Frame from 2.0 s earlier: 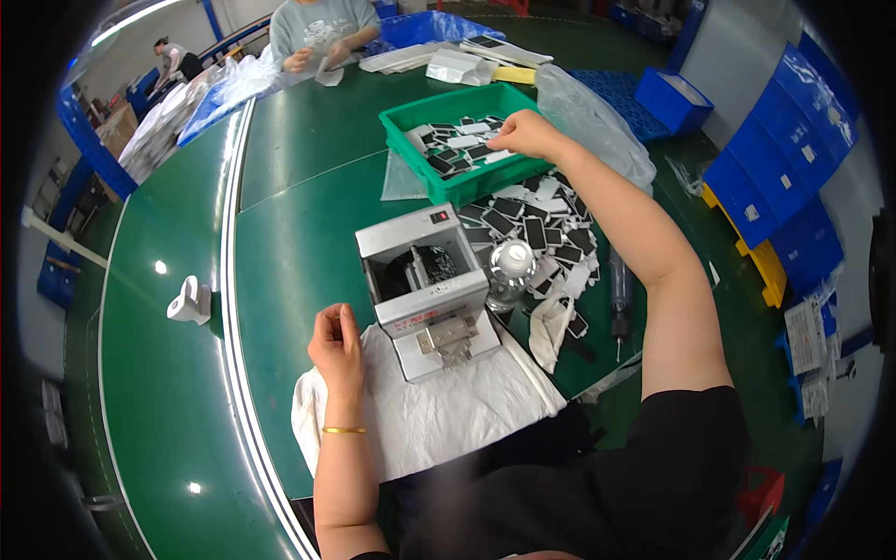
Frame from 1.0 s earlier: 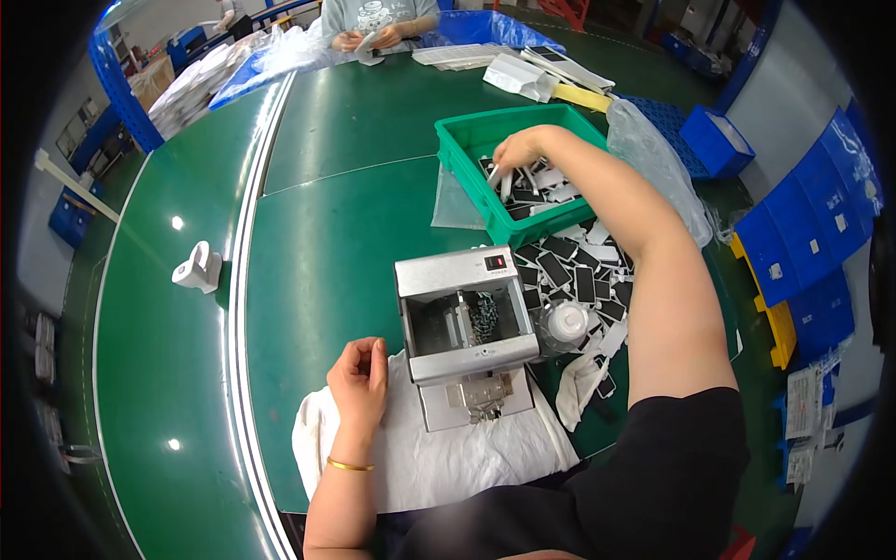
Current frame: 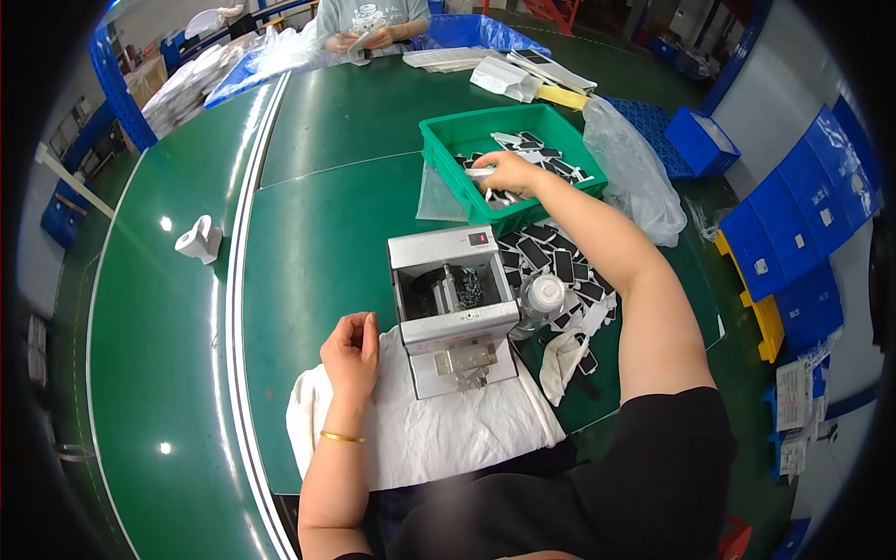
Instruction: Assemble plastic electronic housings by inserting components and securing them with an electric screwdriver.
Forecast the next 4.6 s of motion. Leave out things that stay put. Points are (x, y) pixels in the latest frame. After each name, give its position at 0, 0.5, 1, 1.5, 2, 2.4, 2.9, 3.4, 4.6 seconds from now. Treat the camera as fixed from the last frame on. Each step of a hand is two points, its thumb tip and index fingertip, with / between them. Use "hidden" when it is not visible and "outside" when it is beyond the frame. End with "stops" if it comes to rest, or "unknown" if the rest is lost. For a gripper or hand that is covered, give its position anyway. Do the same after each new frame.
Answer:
handful of black-and-white covers: (483, 175) (572, 178) hidden hidden hidden hidden hidden hidden hidden
handful of black-and-white covers: hidden hidden hidden (524, 158) (510, 167) (506, 164) (572, 187) hidden hidden
right hand: (479, 192)/(470, 170) (562, 191)/(553, 169) (545, 191)/(542, 176) (522, 181)/(535, 144) (512, 194)/(517, 150) (505, 188)/(497, 163) (563, 212)/(552, 191) (513, 167)/(521, 151) (503, 177)/(499, 151)

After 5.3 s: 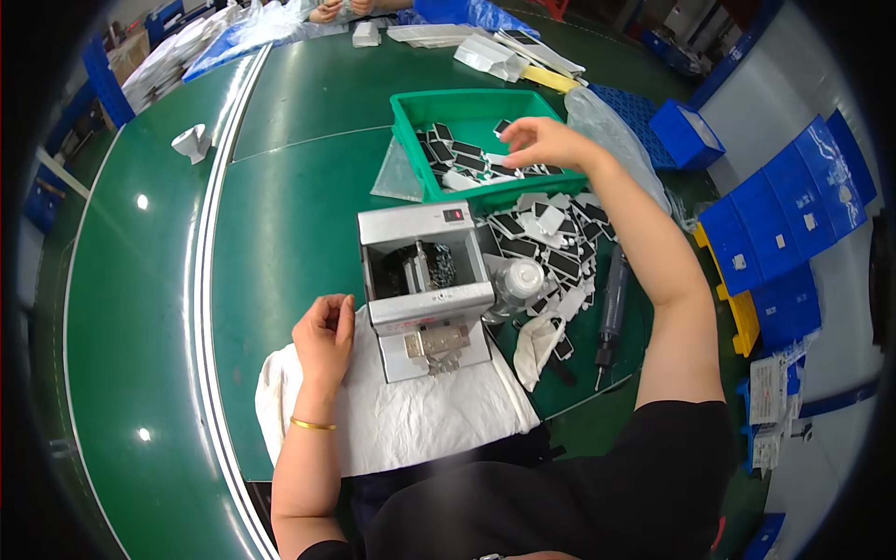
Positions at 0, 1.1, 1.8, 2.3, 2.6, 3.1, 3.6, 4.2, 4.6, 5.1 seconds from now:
handful of black-and-white covers: hidden (443, 159) (551, 188) (540, 234) hidden hidden hidden hidden hidden hidden
handful of black-and-white covers: hidden hidden hidden hidden (429, 151) (523, 176) hidden hidden hidden hidden
handful of black-and-white covers: hidden hidden hidden hidden hidden hidden hidden (436, 165) (437, 169) (501, 144)
right hand: (502, 171)/(499, 146) (435, 177)/(420, 147) (522, 191)/(516, 178) (424, 168)/(436, 141) (410, 168)/(423, 156) (512, 183)/(498, 167) (494, 194)/(497, 177) (445, 197)/(426, 150) (441, 197)/(438, 184) (489, 162)/(482, 145)

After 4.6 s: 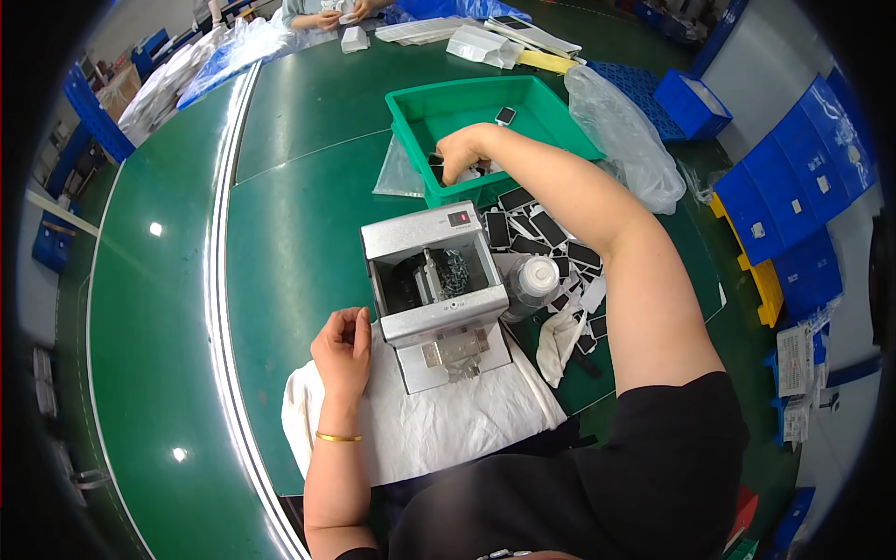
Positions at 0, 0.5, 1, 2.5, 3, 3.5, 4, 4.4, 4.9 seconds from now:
handful of black-and-white covers: (445, 167) (507, 135) (544, 210) hidden hidden hidden hidden hidden hidden
handful of black-and-white covers: hidden hidden hidden (538, 161) (556, 136) (545, 203) (562, 223) hidden hidden
left hand: (360, 316)/(361, 318) (362, 312)/(360, 318) (358, 314)/(356, 316) (359, 318)/(356, 317) (363, 310)/(362, 313) (363, 307)/(361, 312) (369, 301)/(367, 306) (385, 289)/(382, 292) (364, 298)/(363, 304)
right hand: (452, 195)/(448, 181) (497, 155)/(488, 138) (539, 172)/(533, 160) (539, 174)/(538, 167) (545, 145)/(550, 132) (540, 233)/(531, 198) (589, 240)/(580, 225) (543, 379)/(546, 374) (477, 393)/(484, 390)

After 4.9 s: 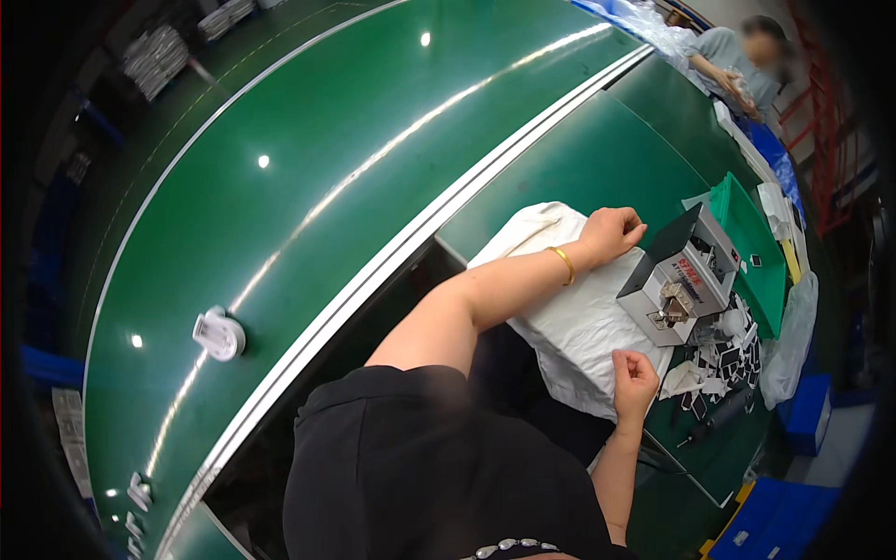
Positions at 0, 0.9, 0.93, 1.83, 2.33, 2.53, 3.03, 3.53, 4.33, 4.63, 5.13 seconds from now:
white plastic housing: (218, 335) (226, 303) (224, 300) (609, 365) (604, 376) (602, 377) (601, 379) (598, 393) (607, 394) (613, 380) (604, 383)
white battery cover: hidden hidden hidden (730, 348) (718, 379) (636, 384) (600, 382) (599, 396) (606, 397) (613, 382) (603, 388)
left hand: (643, 230)/(633, 232) (221, 320)/(218, 285) (221, 316)/(217, 282) (588, 377)/(626, 334) (596, 403)/(622, 329) (599, 407)/(618, 332) (604, 399)/(619, 336) (588, 434)/(625, 349) (603, 414)/(630, 345) (591, 413)/(634, 349) (581, 403)/(623, 384)
right hand: (615, 353)/(618, 357) (600, 352)/(603, 351) (599, 351)/(603, 351) (725, 343)/(733, 362) (718, 377)/(732, 365) (647, 383)/(663, 366) (615, 382)/(634, 363) (620, 388)/(643, 363) (623, 393)/(638, 372) (674, 395)/(687, 381) (723, 402)/(725, 414)

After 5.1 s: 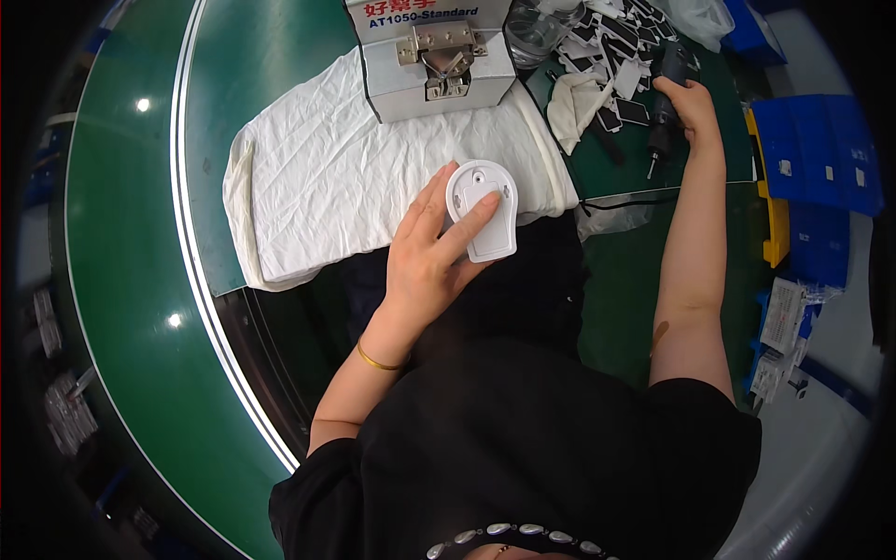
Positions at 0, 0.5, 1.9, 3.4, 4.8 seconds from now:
dark electric screwdriver: (669, 92) (715, 67) (646, 116) (643, 83) (652, 83)
white plastic housing: (482, 210) (481, 210) (473, 211) (475, 213) (134, 204)
left hand: (486, 250)/(497, 198) (488, 254)/(502, 197) (502, 253)/(502, 197) (501, 251)/(500, 194) (155, 205)/(145, 218)
right hand: (654, 76)/(667, 83) (746, 56)/outside (569, 108)/outside (514, 101)/outside (642, 69)/(647, 66)

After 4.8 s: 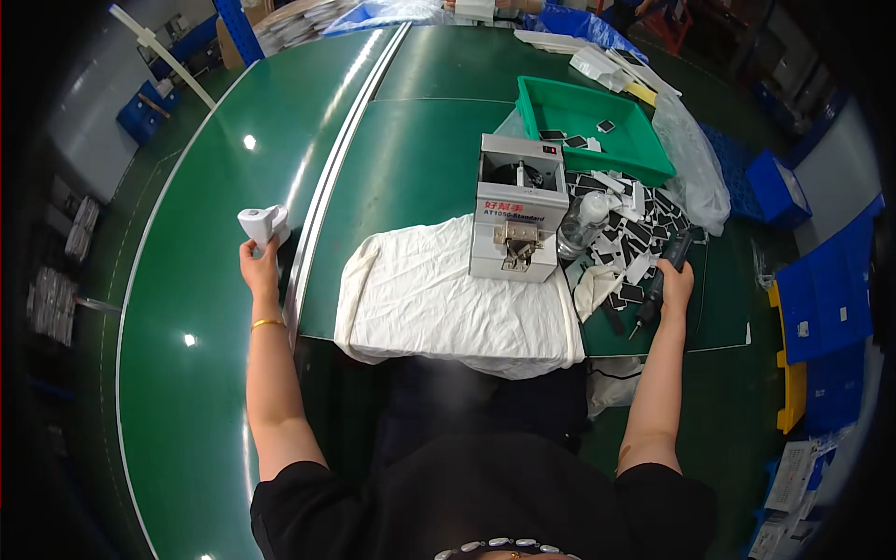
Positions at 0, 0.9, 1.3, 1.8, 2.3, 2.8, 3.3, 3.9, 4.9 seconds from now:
white plastic housing: (263, 225) (284, 198) stops
white plastic housing: hidden hidden outside outside outside (200, 521) (450, 331) (494, 350) (506, 369)
white battery cover: hidden hidden hidden hidden hidden hidden (625, 254) (561, 322) (539, 361)
left hand: (274, 238)/(259, 241) (341, 250)/(315, 228) (394, 256)/(377, 236) (337, 266)/(321, 249) outside (167, 505)/(150, 508) (444, 354)/(445, 305) (501, 368)/(477, 295) (515, 406)/(511, 313)
right hand: (661, 260)/(667, 257) (669, 256)/(686, 253) (685, 254)/(693, 253) (679, 253)/(690, 251) (676, 253)/(686, 252) (674, 258)/(681, 256) (623, 251)/(636, 244) (579, 312)/(590, 289) (549, 354)/(555, 326)

